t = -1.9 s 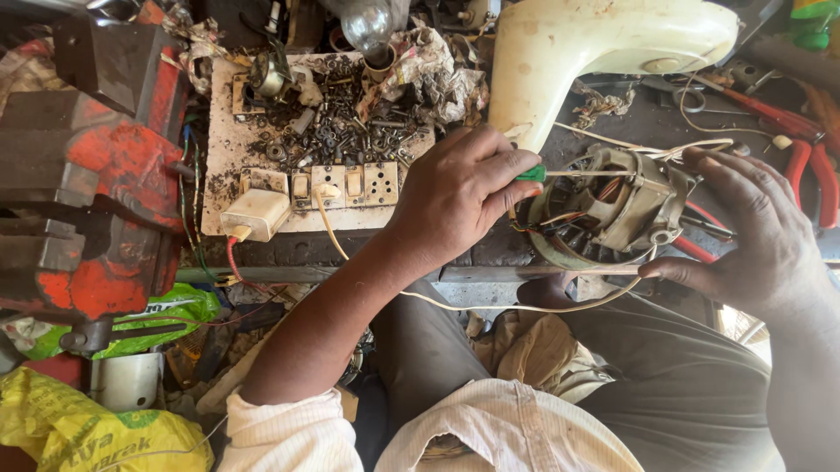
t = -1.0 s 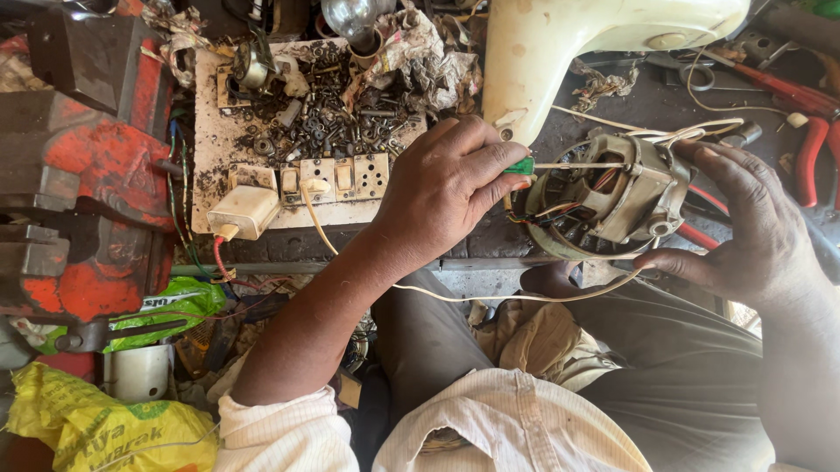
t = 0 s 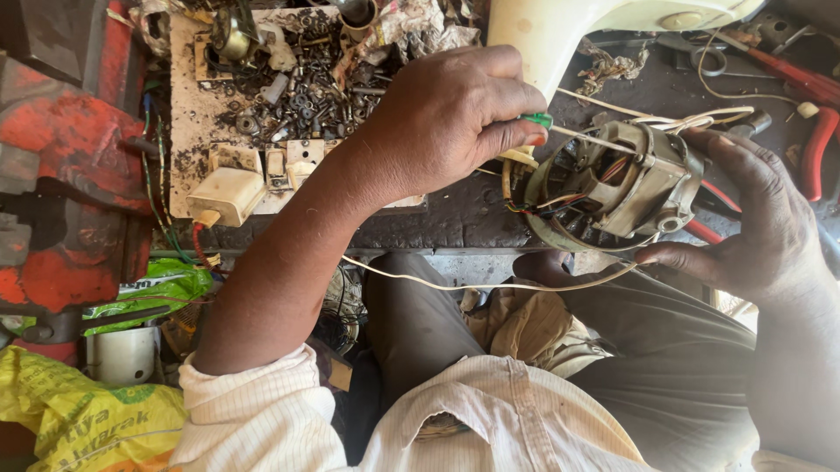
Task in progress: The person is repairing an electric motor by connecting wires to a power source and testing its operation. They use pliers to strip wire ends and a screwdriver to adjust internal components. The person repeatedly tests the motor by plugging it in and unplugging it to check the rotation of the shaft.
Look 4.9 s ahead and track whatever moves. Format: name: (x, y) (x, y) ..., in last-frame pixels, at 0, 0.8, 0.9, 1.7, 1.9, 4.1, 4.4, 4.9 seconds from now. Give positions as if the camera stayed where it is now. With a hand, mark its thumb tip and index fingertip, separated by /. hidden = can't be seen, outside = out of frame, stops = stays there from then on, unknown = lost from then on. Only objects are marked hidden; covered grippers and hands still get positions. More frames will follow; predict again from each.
green-handled screwdriver: (551, 126) (544, 135) (544, 136) (550, 137) (550, 142) hidden (464, 65) (464, 65)
metal electric motor: (633, 181) (633, 179) (633, 180) (634, 178) (634, 180) (655, 192) (655, 192) (668, 207)
left hand: (542, 139)/(537, 108) (532, 150)/(532, 116) (533, 148)/(533, 115) (540, 141)/(529, 128) (542, 137)/(527, 138) unknown
right hand: (643, 261)/(709, 138) (640, 263)/(705, 137) (639, 264)/(707, 138) (636, 240)/(695, 146) (639, 243)/(694, 146) (722, 274)/(782, 227) (704, 240)/(731, 217) (721, 239)/(724, 243)

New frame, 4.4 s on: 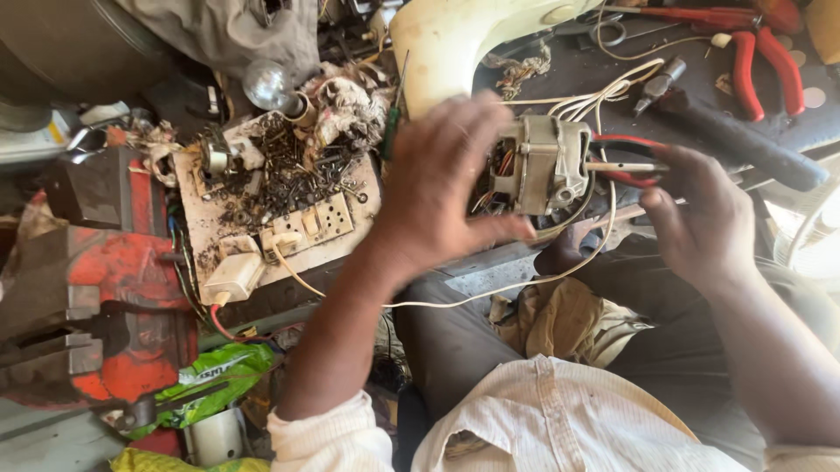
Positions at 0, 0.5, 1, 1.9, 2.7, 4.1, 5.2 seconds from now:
metal electric motor: (538, 165) (564, 168) (561, 162) (546, 171) (537, 194) (501, 197) (560, 186)
crumpled dirty rag: (346, 111) (346, 111) (346, 111) (346, 111) (346, 111) (346, 111) (348, 60)
dark-handled hammer: (728, 134) (728, 134) (728, 134) (712, 135) (681, 269) (697, 163) (727, 160)
left hand: (521, 214)/(491, 106) (540, 224)/(560, 141) (540, 223)/(558, 120) (546, 233)/(551, 113) (573, 244)/(565, 128) (474, 281)/(406, 148) (351, 83)/(330, 52)
right hand: (652, 192)/(667, 164) (662, 186)/(670, 189) (667, 179)/(662, 201) (716, 165)/(738, 137) (687, 329)/(714, 289) (708, 196)/(729, 170) (655, 205)/(667, 205)

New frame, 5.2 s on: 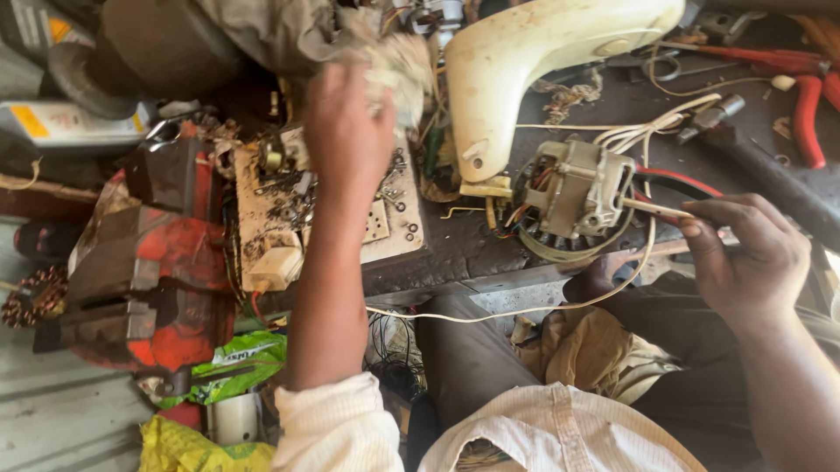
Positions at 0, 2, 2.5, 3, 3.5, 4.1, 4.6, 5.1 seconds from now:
metal electric motor: (580, 191) (589, 216) (589, 216) (589, 216) (554, 190) (548, 190) (548, 201) (548, 201)
crumpled dirty rag: (391, 76) hidden (512, 31) (406, 100) stops
left hand: (392, 97)/(375, 70) (620, 106)/(600, 85) (531, 47)/(487, 12) (297, 296)/(265, 267) (312, 275)/(289, 248) (310, 274)/(287, 250) (304, 272)/(284, 247) (307, 267)/(290, 247)

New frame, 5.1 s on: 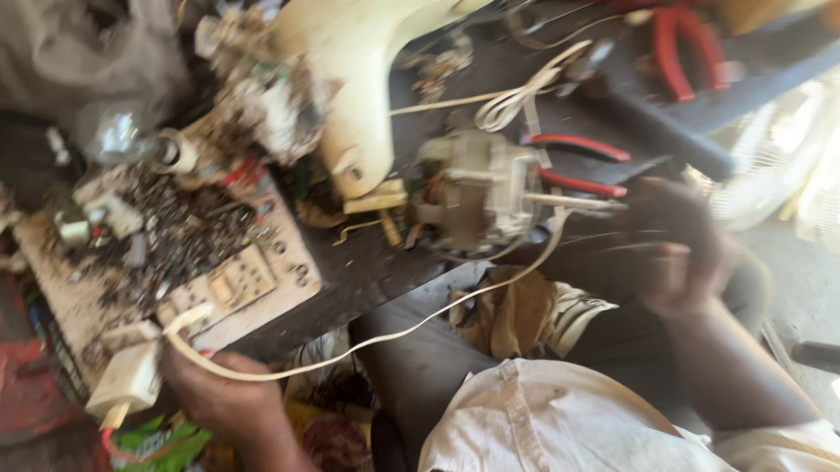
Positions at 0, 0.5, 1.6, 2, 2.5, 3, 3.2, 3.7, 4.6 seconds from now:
left hand: (208, 351)/(173, 334) (228, 366)/(204, 350) (211, 316)/(174, 304) (224, 317)/(183, 309) (208, 353)/(177, 339) (212, 346)/(185, 330) (216, 348)/(186, 332) (217, 353)/(186, 338) (222, 366)/(151, 339)
right hand: (681, 249)/(668, 192) (735, 276)/(746, 253) (549, 279)/(566, 255) (561, 338)/(579, 319) (536, 353)/(558, 341) (525, 333)/(537, 327) (507, 340)/(513, 330) (508, 334)/(502, 317) (504, 350)/(498, 324)

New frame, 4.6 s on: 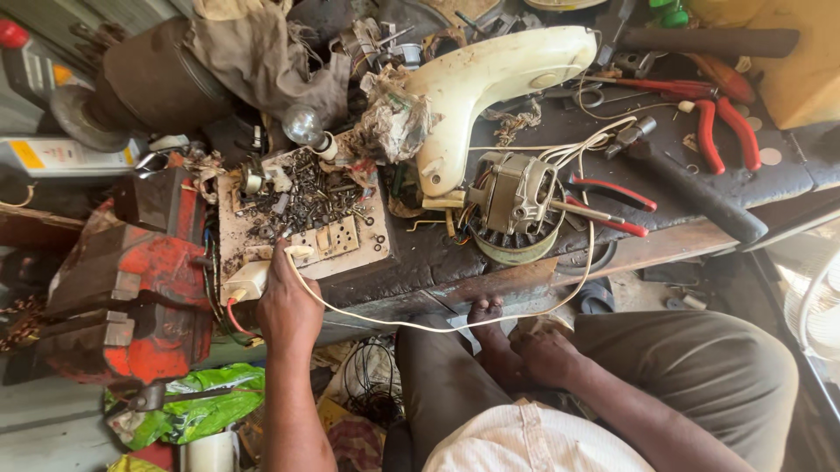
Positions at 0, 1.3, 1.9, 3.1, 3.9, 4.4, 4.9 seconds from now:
left hand: (305, 278)/(274, 239) (302, 270)/(287, 248) (303, 265)/(294, 251) (303, 269)/(295, 253) (301, 270)/(291, 253) (299, 274)/(286, 256) (301, 263)/(284, 236)
right hand: (518, 376)/(519, 353) (530, 380)/(520, 359) (604, 222)/(619, 225) (640, 259)/(662, 252) (630, 285)/(653, 272) (624, 289)/(646, 277) (633, 304)/(653, 286)

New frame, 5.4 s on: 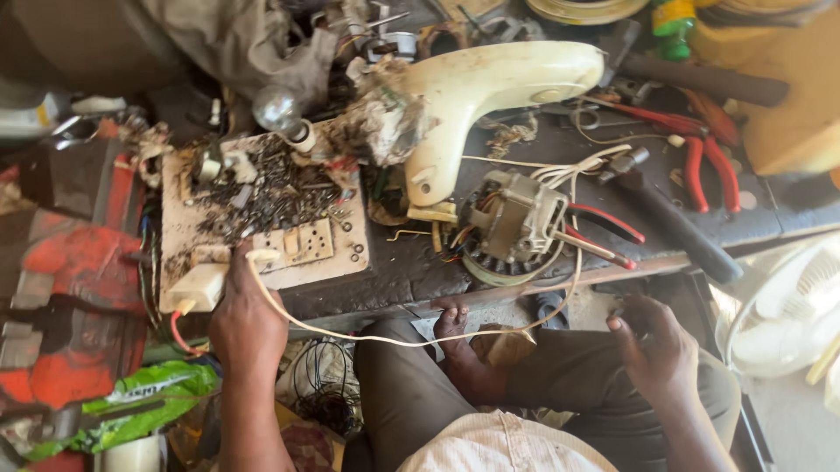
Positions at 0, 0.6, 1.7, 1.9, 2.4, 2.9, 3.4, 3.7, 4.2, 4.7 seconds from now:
red-handled screwdriver: (656, 118) (656, 118) (690, 163) (704, 182) (639, 255) (550, 381) (447, 356) (176, 446) (180, 394) (185, 338)
left hand: (266, 288)/(235, 242) (259, 299)/(235, 259) (584, 261)/(586, 199) (622, 262)/(650, 191) (593, 299)/(608, 266) (523, 404)/(511, 375) (464, 377)/(467, 363) (186, 443)/(206, 436) outside/(3, 363) (183, 326)/(217, 320)
right hand: (614, 320)/(633, 299) (682, 207)/(712, 188) unknown

